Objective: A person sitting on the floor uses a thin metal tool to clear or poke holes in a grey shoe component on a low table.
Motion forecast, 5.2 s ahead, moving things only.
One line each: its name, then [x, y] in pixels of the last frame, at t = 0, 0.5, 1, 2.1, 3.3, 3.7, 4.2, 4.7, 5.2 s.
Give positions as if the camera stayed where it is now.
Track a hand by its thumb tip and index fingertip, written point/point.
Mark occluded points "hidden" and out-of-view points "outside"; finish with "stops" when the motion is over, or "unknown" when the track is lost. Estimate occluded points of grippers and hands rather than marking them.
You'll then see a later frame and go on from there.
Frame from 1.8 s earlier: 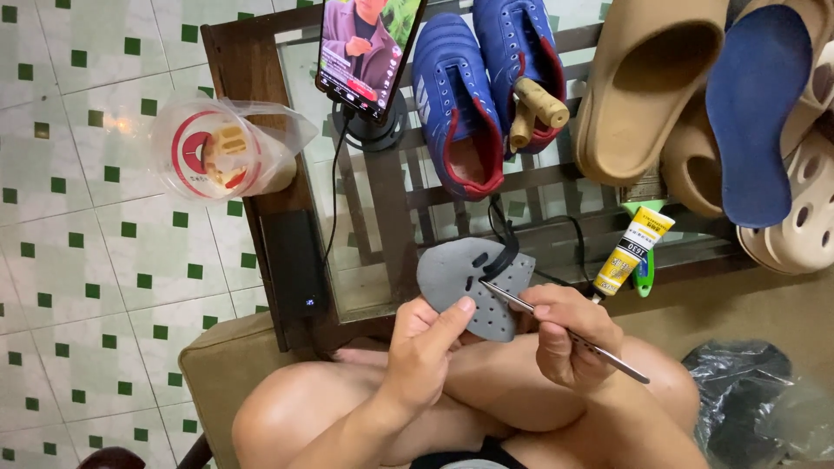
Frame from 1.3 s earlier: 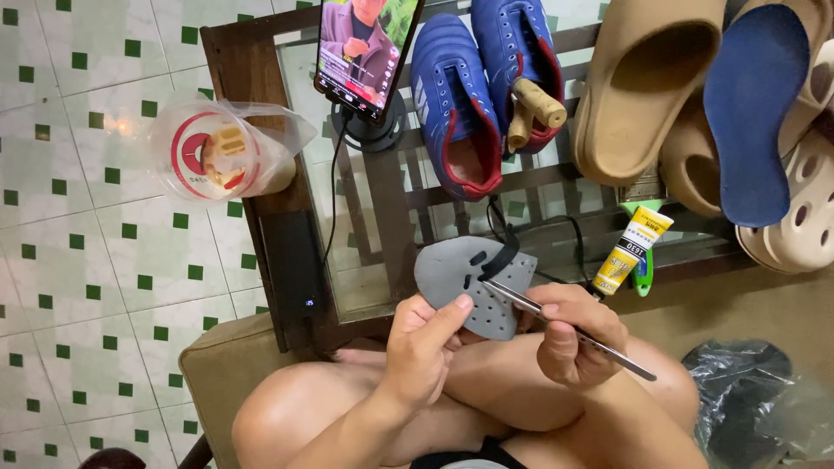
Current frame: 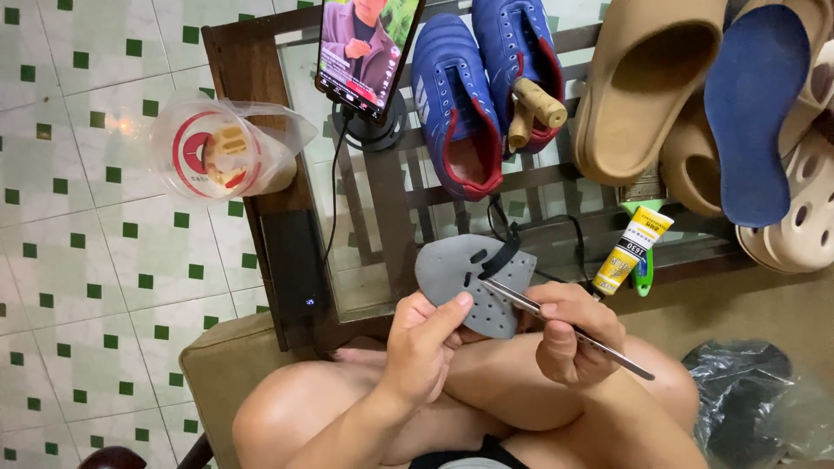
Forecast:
left hand: [461, 299]/[484, 293] [462, 301]/[475, 310] [463, 301]/[481, 308] [464, 302]/[487, 296] stops

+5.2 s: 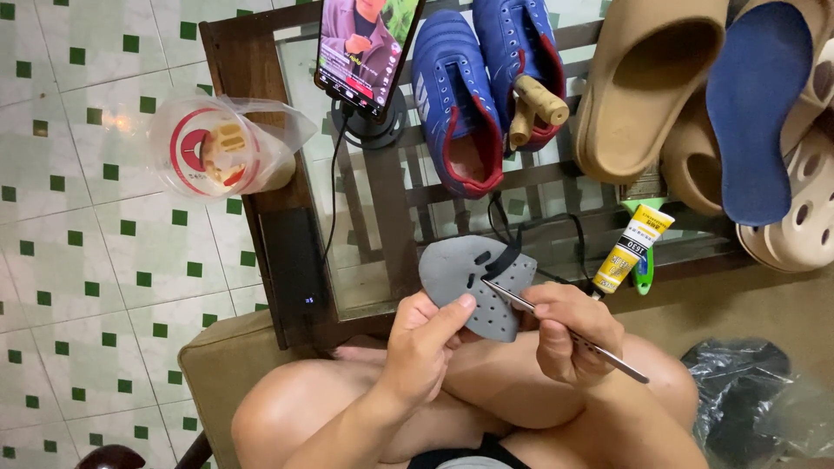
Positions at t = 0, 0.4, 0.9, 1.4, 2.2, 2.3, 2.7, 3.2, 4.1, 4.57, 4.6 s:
right hand: [547, 320]/[544, 310] [561, 325]/[556, 310] [556, 324]/[550, 311] [550, 318]/[550, 307] [556, 321]/[551, 306] [554, 321]/[550, 306] [552, 318]/[551, 307] [559, 319]/[552, 305] [566, 318]/[563, 309] [560, 321]/[553, 310] [559, 320]/[553, 310]

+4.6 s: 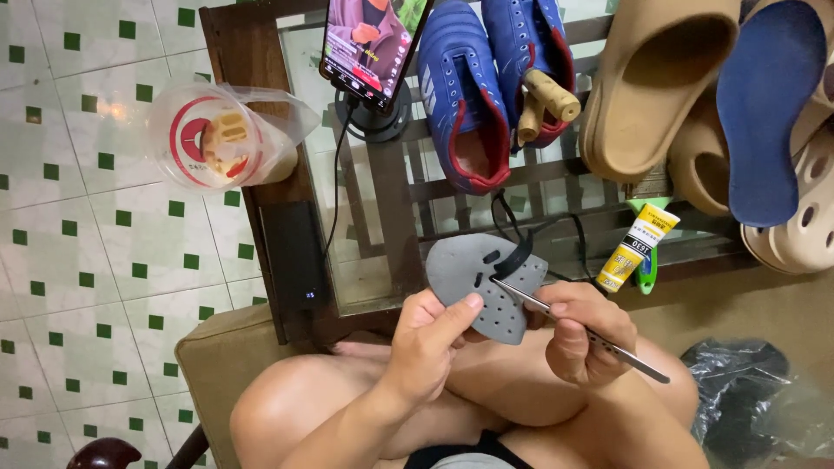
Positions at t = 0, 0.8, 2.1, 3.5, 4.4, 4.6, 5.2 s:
grey perforated shoe piece with black lace: [485, 285] [487, 271] [468, 280] [472, 280] [481, 283] [475, 281] [474, 281]
thin metal tweezers: [580, 330] [579, 324] [552, 325] [557, 325] [565, 326] [566, 326] [559, 326]
left hand: [470, 302]/[491, 301] [500, 321]/[500, 282] [469, 305]/[474, 297] [470, 302]/[479, 302] stops
right hand: [564, 322]/[558, 312] [571, 319]/[570, 306] [541, 324]/[536, 309] [547, 320]/[542, 306] [554, 317]/[550, 307] [560, 319]/[555, 308] [548, 321]/[542, 307]

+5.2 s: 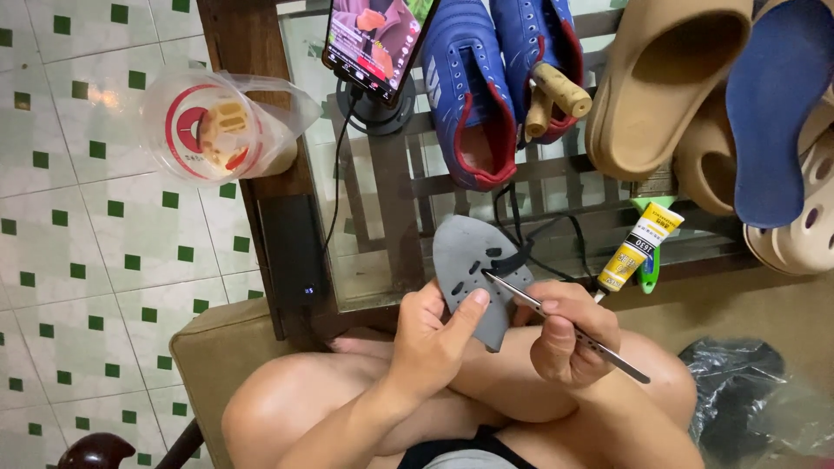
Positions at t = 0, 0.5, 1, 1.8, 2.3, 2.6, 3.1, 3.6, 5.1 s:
grey perforated shoe piece with black lace: [480, 279] [486, 280] [477, 278] [473, 279] [487, 292] [491, 298] [496, 305] [498, 306] [490, 289]
thin metal tweezers: [566, 326] [565, 327] [572, 321] [563, 321] [588, 304] [586, 298] [585, 291] [586, 287] [581, 299]
left hand: [478, 301]/[486, 298] [481, 304]/[490, 303] [473, 294]/[481, 293] [473, 296]/[480, 290] [476, 306]/[483, 304] [478, 311]/[487, 311] [482, 317]/[488, 319] [484, 319]/[485, 323] [481, 305]/[488, 301]
right hand: [554, 321]/[548, 307] [545, 317]/[543, 307] [564, 316]/[558, 305] [524, 310]/[528, 296] [554, 311]/[547, 291] [556, 309]/[544, 292] [560, 304]/[546, 292] [560, 297]/[550, 292] [544, 297]/[538, 288]

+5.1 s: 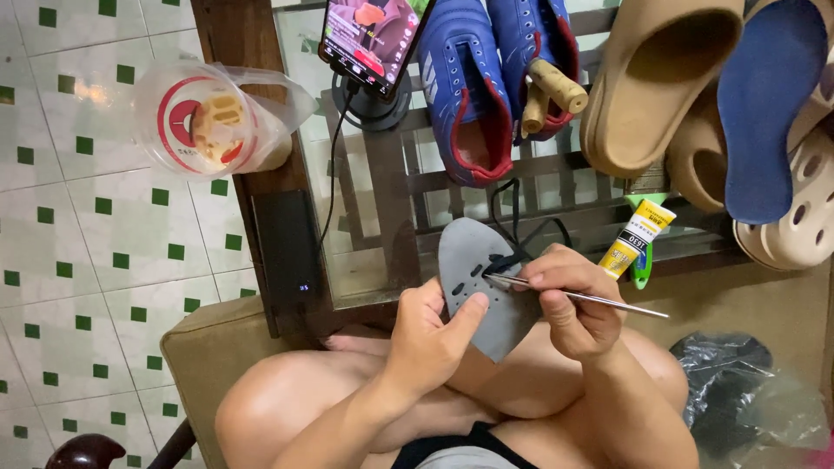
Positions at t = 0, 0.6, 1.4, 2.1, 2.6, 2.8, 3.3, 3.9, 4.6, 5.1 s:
thin metal tweezers: [577, 296] [566, 310] [573, 311] [568, 314] [567, 317] [566, 318] [569, 326] [579, 319] [572, 319] [579, 316]
right hand: [541, 295]/[535, 285] [528, 299]/[522, 293] [538, 298]/[534, 290] [535, 303]/[532, 295] [533, 303]/[530, 297] [529, 303]/[526, 297] [523, 303]/[525, 299] [542, 304]/[540, 294] [529, 298]/[531, 295] [542, 298]/[540, 293]

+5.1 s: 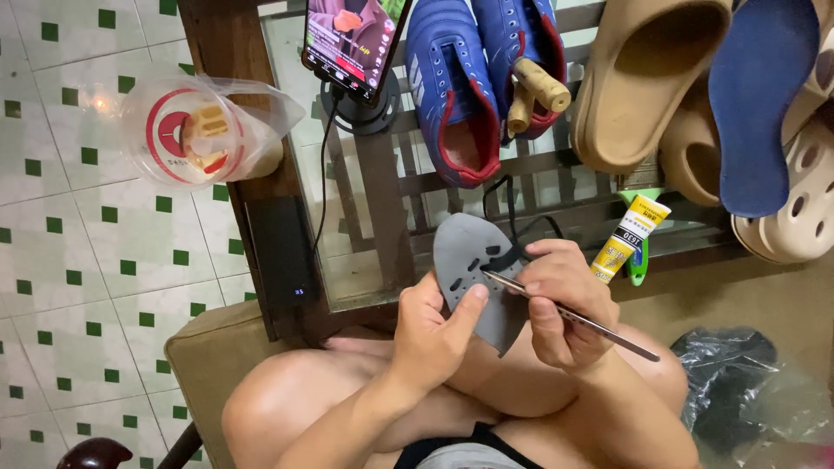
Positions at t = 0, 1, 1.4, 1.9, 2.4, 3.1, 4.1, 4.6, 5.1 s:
thin metal tweezers: [569, 314] [562, 316] [565, 311] [567, 311] [558, 314] [562, 309] [571, 283] [569, 286] [565, 299]
right hand: [533, 297]/[530, 293] [522, 297]/[521, 291] [525, 294]/[526, 290] [529, 294]/[529, 289] [515, 294]/[517, 290] [525, 292]/[525, 287] [536, 273]/[535, 269] [533, 279]/[529, 273] [522, 288]/[521, 287]

